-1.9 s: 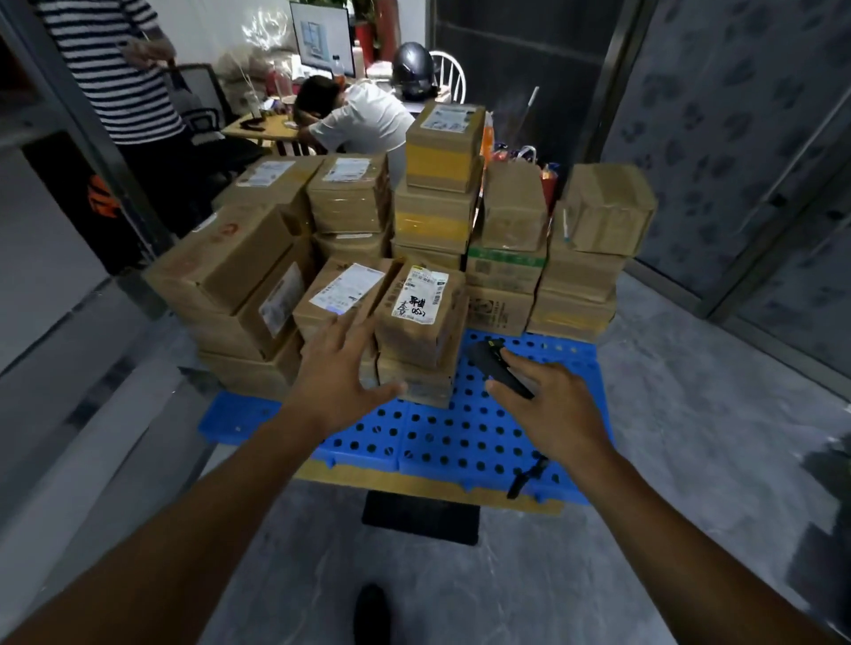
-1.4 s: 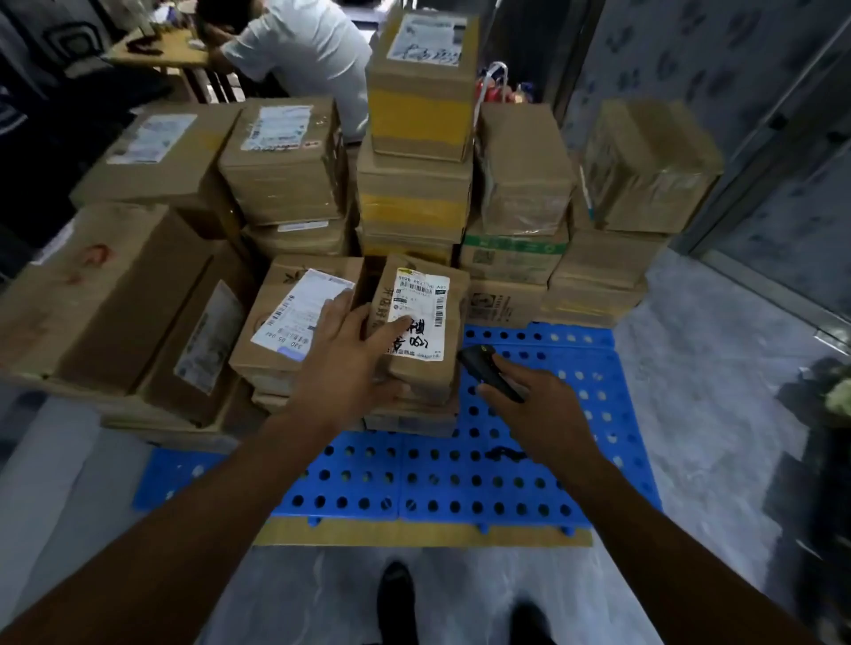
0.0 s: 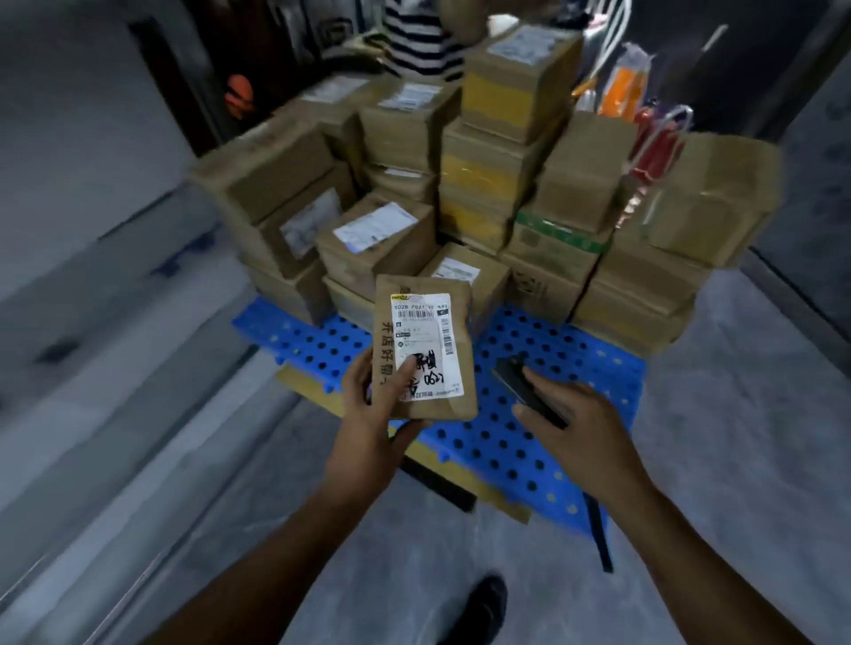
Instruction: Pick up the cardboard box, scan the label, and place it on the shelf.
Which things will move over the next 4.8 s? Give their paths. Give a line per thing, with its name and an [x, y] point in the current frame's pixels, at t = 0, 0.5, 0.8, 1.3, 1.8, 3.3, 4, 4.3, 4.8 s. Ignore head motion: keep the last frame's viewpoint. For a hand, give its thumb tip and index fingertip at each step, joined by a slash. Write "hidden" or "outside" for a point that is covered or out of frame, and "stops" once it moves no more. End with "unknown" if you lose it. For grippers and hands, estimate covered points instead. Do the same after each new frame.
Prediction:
black handheld barcode scanner: [528, 390] [97, 452] outside outside outside [433, 384] [529, 351] [541, 348] [576, 381]
small cardboard box with bold black writing on label: [424, 346] outside outside outside outside hidden hidden hidden hidden
cardboard box with signature-like scrawl on label: [468, 279] [468, 279] [468, 279] [468, 279] [468, 279] [468, 279] [480, 340] [490, 354] [493, 352]
left hand: [423, 423]/[410, 357] outside outside outside unknown
right hand: [519, 410]/[526, 369] [121, 505]/[96, 445] outside outside outside [408, 400]/[448, 358] [515, 361]/[540, 336] [532, 355]/[543, 326] [561, 392]/[573, 368]

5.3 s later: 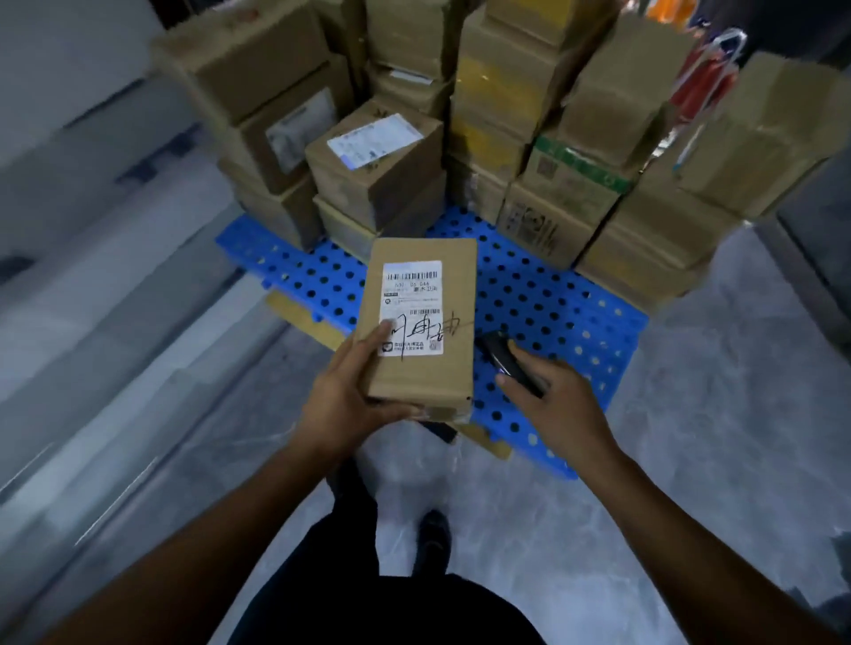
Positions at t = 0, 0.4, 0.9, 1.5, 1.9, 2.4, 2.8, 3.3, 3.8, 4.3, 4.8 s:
black handheld barcode scanner: [508, 363] [178, 295] outside outside outside [351, 241] [491, 237] [545, 294] [529, 341] [521, 333] [467, 305]
cardboard box with signature-like scrawl on label: [420, 326] outside hidden outside outside stops
cardboard box with slanted white and blue label: [375, 157] [375, 157] [375, 157] [375, 157] [375, 157] [375, 157] [386, 161] [460, 262] [471, 298] [468, 299] [380, 260]
left hand: [421, 417]/[389, 322] [53, 435]/outside unknown
right hand: [500, 378]/[510, 341] [168, 322]/[174, 261] outside outside outside [324, 255]/[375, 211] [474, 245]/[506, 213] [530, 299]/[551, 279] [520, 354]/[526, 322] [511, 352]/[526, 311] [449, 325]/[463, 284]

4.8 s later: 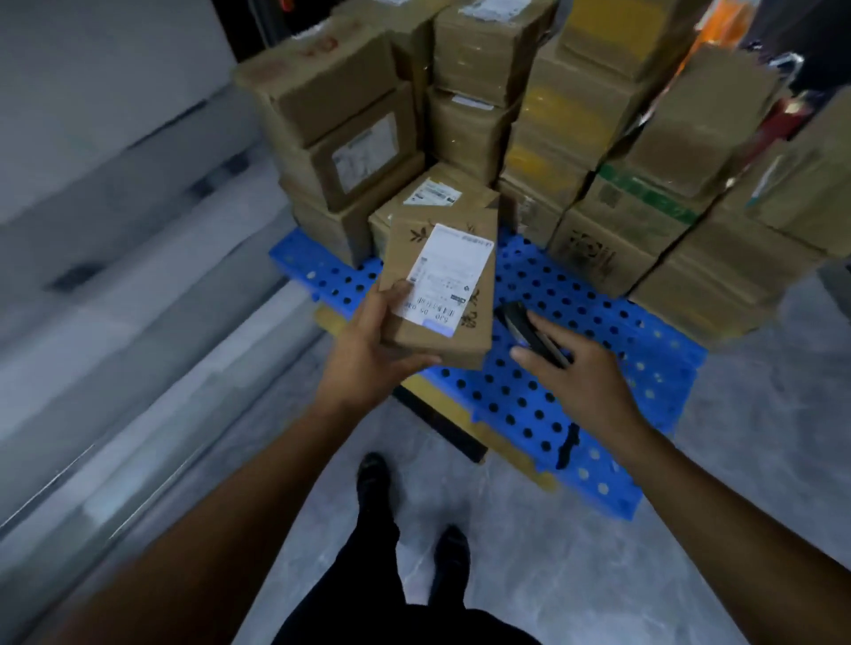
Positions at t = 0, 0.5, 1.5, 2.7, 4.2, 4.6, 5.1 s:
black handheld barcode scanner: [533, 335] [78, 191] outside [385, 261] [521, 274] [527, 299] [387, 247]
cardboard box with slanted white and blue label: [440, 283] outside outside hidden hidden hidden hidden
cardboard box marked 7786: [428, 202] [428, 202] [428, 202] [428, 202] [458, 265] [441, 265] [262, 225]
left hand: [440, 364]/[408, 290] outside outside [320, 288]/[314, 246] [430, 317]/[433, 257] [420, 331]/[407, 259] [269, 333]/[192, 252]
right hand: [516, 355]/[527, 313] [63, 231]/[58, 155] outside [362, 274]/[398, 238] [518, 290]/[528, 250] [509, 310]/[530, 280] [375, 264]/[386, 221]

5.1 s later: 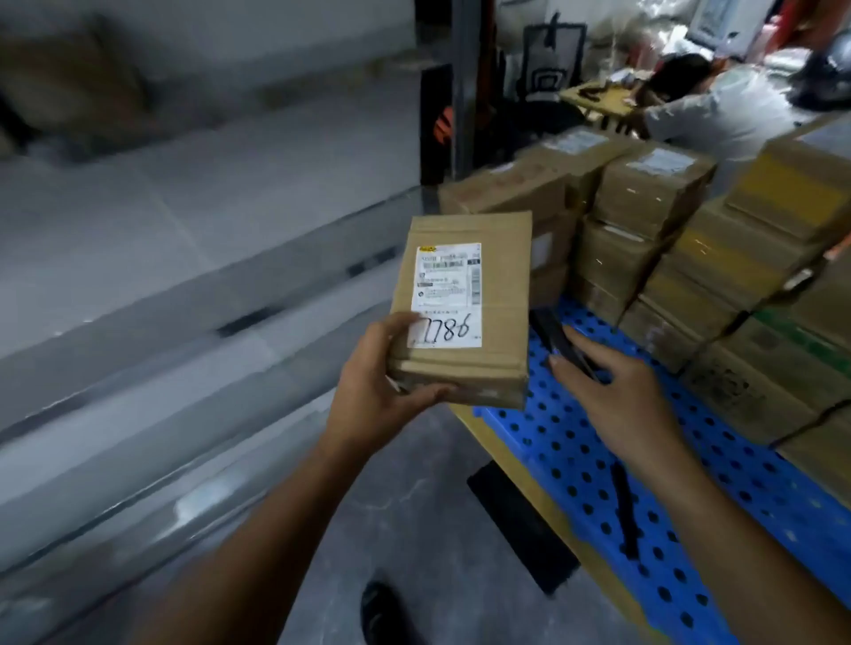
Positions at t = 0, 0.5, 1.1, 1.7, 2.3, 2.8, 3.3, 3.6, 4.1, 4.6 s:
black handheld barcode scanner: [561, 343] [312, 137] [281, 43] [304, 41] [536, 162] [579, 260] [665, 472] [681, 498] [698, 508] [671, 482]
cardboard box marked 7786: [464, 306] [179, 112] [167, 17] [169, 32] stops
long cardboard box with red logo: [503, 190] [503, 190] [503, 190] [503, 190] [491, 178] [532, 188] [622, 423] [639, 425] [646, 420] [619, 391]
left hand: [452, 390]/[419, 317] [202, 201]/[129, 128] [198, 71]/outside [279, 87]/[196, 21] [460, 235]/[477, 180] [496, 257]/[506, 204] [583, 471]/[593, 421] [629, 474]/[585, 407] [621, 457]/[604, 409] [606, 450]/[597, 403]
right hand: [552, 355]/[561, 321] [298, 155]/[307, 113] [268, 55]/[273, 32] [297, 50]/[292, 30] [523, 170]/[541, 154] [561, 261]/[589, 252] [652, 473]/[673, 469] [669, 499]/[690, 495] [685, 506]/[706, 500] [657, 480]/[680, 472]

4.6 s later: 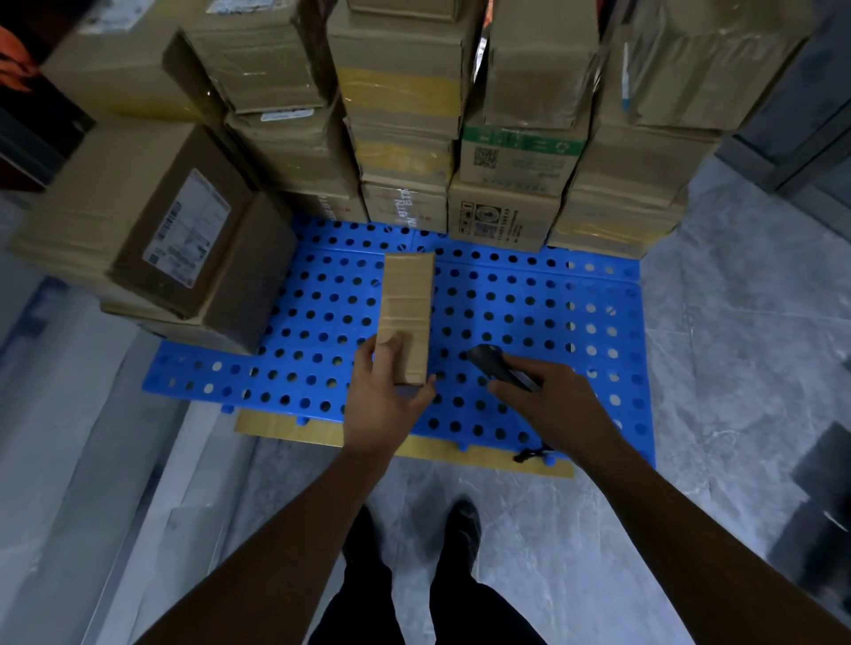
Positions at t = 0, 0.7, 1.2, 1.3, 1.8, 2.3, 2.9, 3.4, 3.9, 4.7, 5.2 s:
black handheld barcode scanner: [501, 367] [472, 355] [472, 347] [471, 348] [494, 377] [517, 392] [370, 160] outside outside outside outside
long cardboard box with red logo: [406, 317] [383, 332] [388, 328] [390, 329] [411, 341] [414, 342] [98, 167] outside outside outside outside
left hand: [436, 378]/[398, 338] [366, 371]/[355, 339] [434, 399]/[375, 359] [431, 398]/[375, 358] [390, 409]/[385, 335] [391, 400]/[385, 339] [126, 313]/[7, 160] unknown
right hand: [490, 380]/[503, 347] [462, 371]/[477, 336] [464, 364]/[477, 329] [464, 363]/[476, 327] [491, 391]/[492, 355] [511, 412]/[515, 366] [346, 186]/[358, 135] outside outside outside outside

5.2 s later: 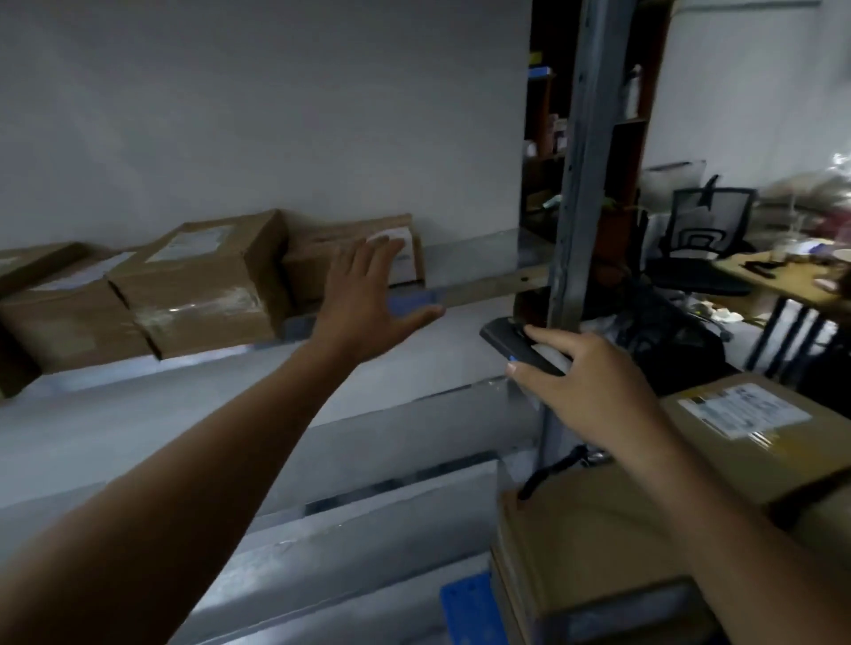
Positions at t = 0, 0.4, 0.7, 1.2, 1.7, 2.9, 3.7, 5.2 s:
black handheld barcode scanner: [521, 347] [674, 546] outside outside hidden hidden outside [576, 235]
plain cardboard box with large white side label: [598, 552] [598, 552] [603, 548] outside outside outside [683, 620] [493, 207]
left hand: [440, 305]/[399, 244] [573, 626]/[561, 502] [557, 644]/[554, 510] outside outside outside outside/[566, 566] [476, 272]/[431, 213]
right hand: [507, 360]/[525, 320] [654, 562]/[673, 510] outside outside unknown

